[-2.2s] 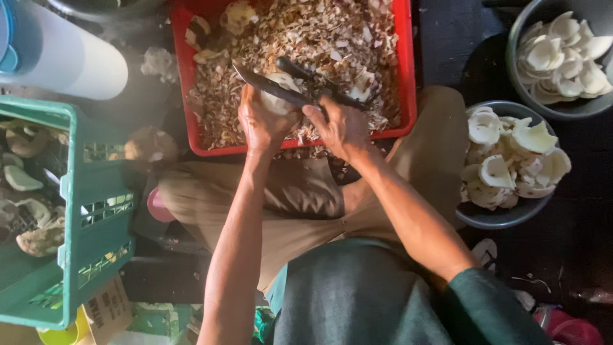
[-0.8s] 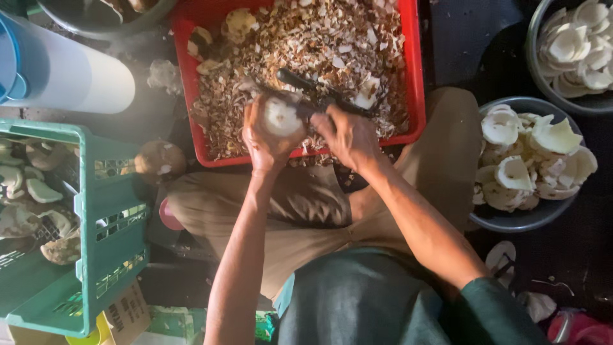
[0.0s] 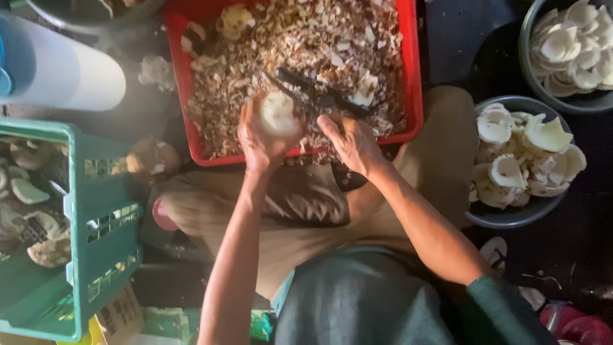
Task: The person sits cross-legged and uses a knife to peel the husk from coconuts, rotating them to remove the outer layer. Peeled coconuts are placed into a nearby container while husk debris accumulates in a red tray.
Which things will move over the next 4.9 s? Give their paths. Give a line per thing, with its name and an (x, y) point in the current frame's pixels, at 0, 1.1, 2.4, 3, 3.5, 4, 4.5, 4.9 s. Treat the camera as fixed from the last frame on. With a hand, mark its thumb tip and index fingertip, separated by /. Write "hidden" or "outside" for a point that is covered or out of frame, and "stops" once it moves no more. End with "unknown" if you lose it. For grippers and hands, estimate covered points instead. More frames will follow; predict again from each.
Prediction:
large dark-bladed knife: (297, 99) (287, 96) (284, 84) (306, 99) (352, 43) (365, 41) stops
black-handled peeler: (321, 91) (321, 91) (321, 91) (321, 91) (321, 91) (324, 85) (309, 92) (278, 111)
left hand: (300, 124)/(267, 94) (305, 127)/(266, 89) (300, 116)/(262, 84) (293, 117)/(261, 78) (292, 122)/(272, 83) (293, 137)/(278, 81) (309, 121)/(273, 83) (307, 114)/(271, 84)
right hand: (323, 121)/(328, 128) (322, 115)/(328, 119) (315, 110)/(320, 112) (323, 113)/(329, 114) (351, 60)/(368, 41) (332, 110)/(330, 86) (307, 110)/(308, 90) (281, 107)/(283, 100)

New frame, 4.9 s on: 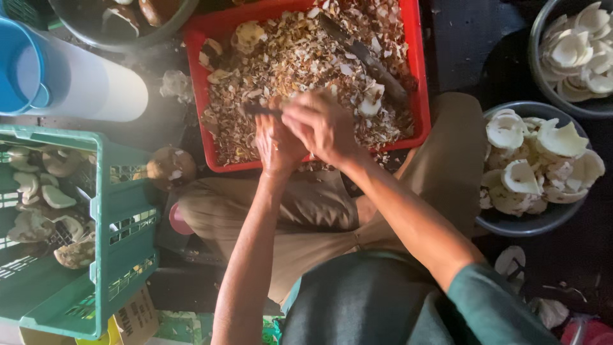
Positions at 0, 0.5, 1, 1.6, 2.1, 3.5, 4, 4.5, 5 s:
peeled white coconut: (287, 129) (290, 126) (291, 113) (286, 113) (285, 111) (290, 124) (293, 116) (289, 129) (294, 115)
black-handled peeler: (283, 114) (282, 109) (307, 94) (302, 93) (305, 84) (287, 110) (314, 92) (285, 114) (324, 90)
left hand: (313, 119)/(279, 91) (306, 116)/(284, 105) (321, 125)/(278, 94) (315, 119)/(278, 96) (308, 118)/(282, 88) (282, 117)/(274, 95) (312, 124)/(273, 98) (311, 125)/(282, 98) (312, 124)/(276, 96)
right hand: (287, 112)/(289, 106) (291, 108)/(292, 103) (297, 95)/(299, 98) (300, 104)/(294, 101) (310, 89)/(305, 92) (292, 115)/(292, 107) (316, 96)/(315, 98) (294, 114)/(295, 108) (329, 97)/(328, 92)

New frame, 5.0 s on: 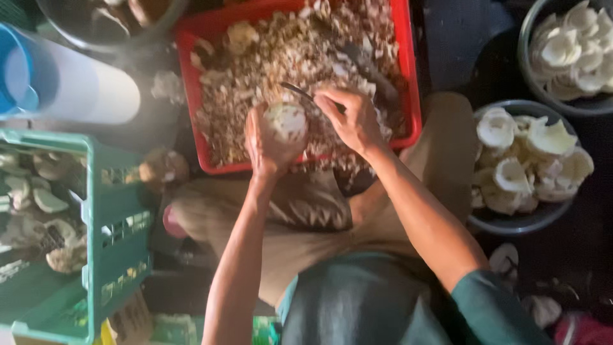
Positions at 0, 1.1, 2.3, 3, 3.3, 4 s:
black-handled peeler: (314, 98) (338, 116) (333, 110) (293, 102) (288, 90) (271, 104)
left hand: (303, 131)/(267, 104) (293, 146)/(262, 101) (302, 137)/(271, 100) (311, 126)/(270, 98) (307, 123)/(271, 100) (304, 124)/(276, 103)
right hand: (320, 105)/(318, 99) (374, 77)/(374, 72) (365, 118)/(352, 100) (307, 117)/(305, 105) (298, 99)/(300, 92) (282, 107)/(284, 101)

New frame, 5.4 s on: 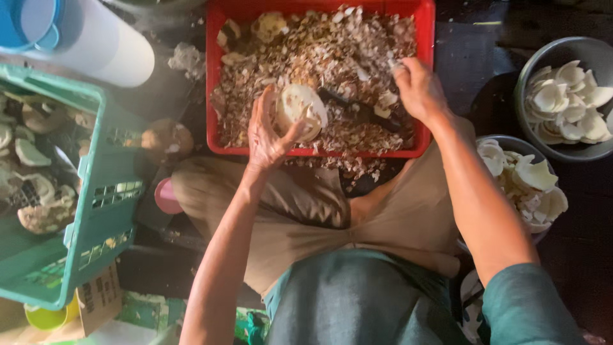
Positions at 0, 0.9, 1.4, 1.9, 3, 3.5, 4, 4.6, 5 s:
peeled white coconut: (300, 111) (297, 108) (304, 106) (305, 105) (296, 107) (288, 105) (294, 97) (326, 86) (307, 109)
large dark-bladed knife: (388, 56) (311, 129) (295, 103) (293, 101) (299, 114) (308, 119) (322, 101) stops
left hand: (303, 123)/(271, 88) (300, 111)/(274, 93) (303, 110)/(276, 91) (307, 113)/(280, 93) (297, 120)/(279, 101) (269, 122)/(264, 97) (268, 100)/(258, 74) (284, 119)/(282, 90) (291, 124)/(274, 96)
right hand: (395, 69)/(397, 65) (342, 165)/(346, 145) (324, 144)/(331, 126) (325, 142)/(332, 123) (333, 148)/(336, 135) (367, 140)/(360, 134) (341, 108)/(351, 73) (361, 60)/(358, 53) (393, 27)/(399, 19)

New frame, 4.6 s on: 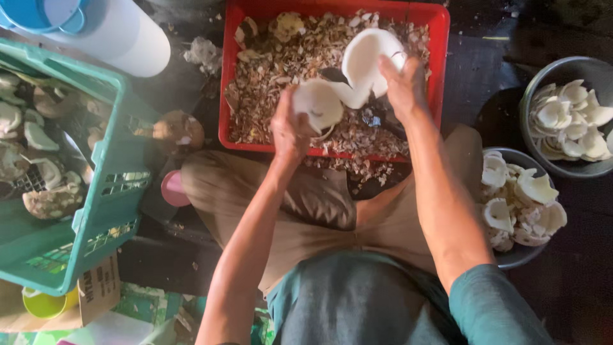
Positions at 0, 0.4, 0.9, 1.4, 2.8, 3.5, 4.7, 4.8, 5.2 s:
peeled white coconut: (343, 86) (317, 107) (334, 118) (366, 71) (311, 101) (308, 133) outside outside outside
left hand: (299, 115)/(299, 87) (305, 121)/(291, 92) (327, 102)/(328, 95) (252, 72)/(260, 72) (324, 114)/(319, 97) (310, 132)/(311, 119) outside (211, 16)/(210, 24) (221, 13)/(217, 11)
right hand: (379, 63)/(376, 57) (413, 35)/(418, 28) (339, 100)/(339, 97) (375, 51)/(373, 49) (341, 98)/(328, 91) (343, 153)/(338, 148) outside outside outside

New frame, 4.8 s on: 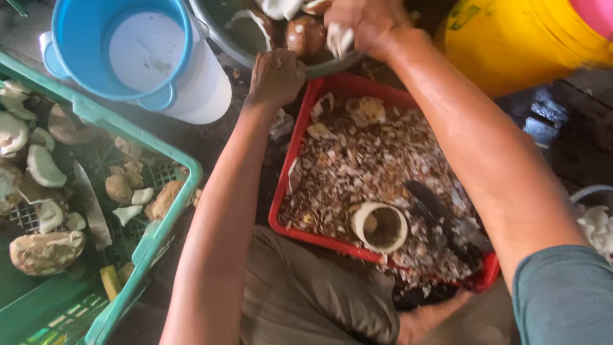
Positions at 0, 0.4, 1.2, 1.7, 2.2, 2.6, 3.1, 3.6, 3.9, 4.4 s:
peeled white coconut: (339, 36) (327, 50) (357, 12) (442, 102) (584, 152) outside stops
brown unpeeled coconut: (305, 36) (305, 36) (305, 36) (305, 36) (305, 36) (305, 36) (305, 36) (305, 36) (305, 36) (287, 27)
left hand: (298, 64)/(291, 67) (300, 52)/(293, 45) (297, 22)/(297, 27) (156, 57)/(151, 59) (189, 146)/(135, 127) (261, 186)/(231, 169) (358, 218)/(347, 205) (371, 194)/(366, 178) (354, 108)/(347, 81) (318, 60)/(280, 2)
right hand: (350, 28)/(331, 25) (323, 36)/(331, 38) (378, 12)/outside (470, 117)/(466, 93) outside/(606, 158) outside/(612, 217) (571, 268)/(556, 254) (541, 288)/(542, 279) (530, 288)/(527, 279) (523, 297)/(522, 288)

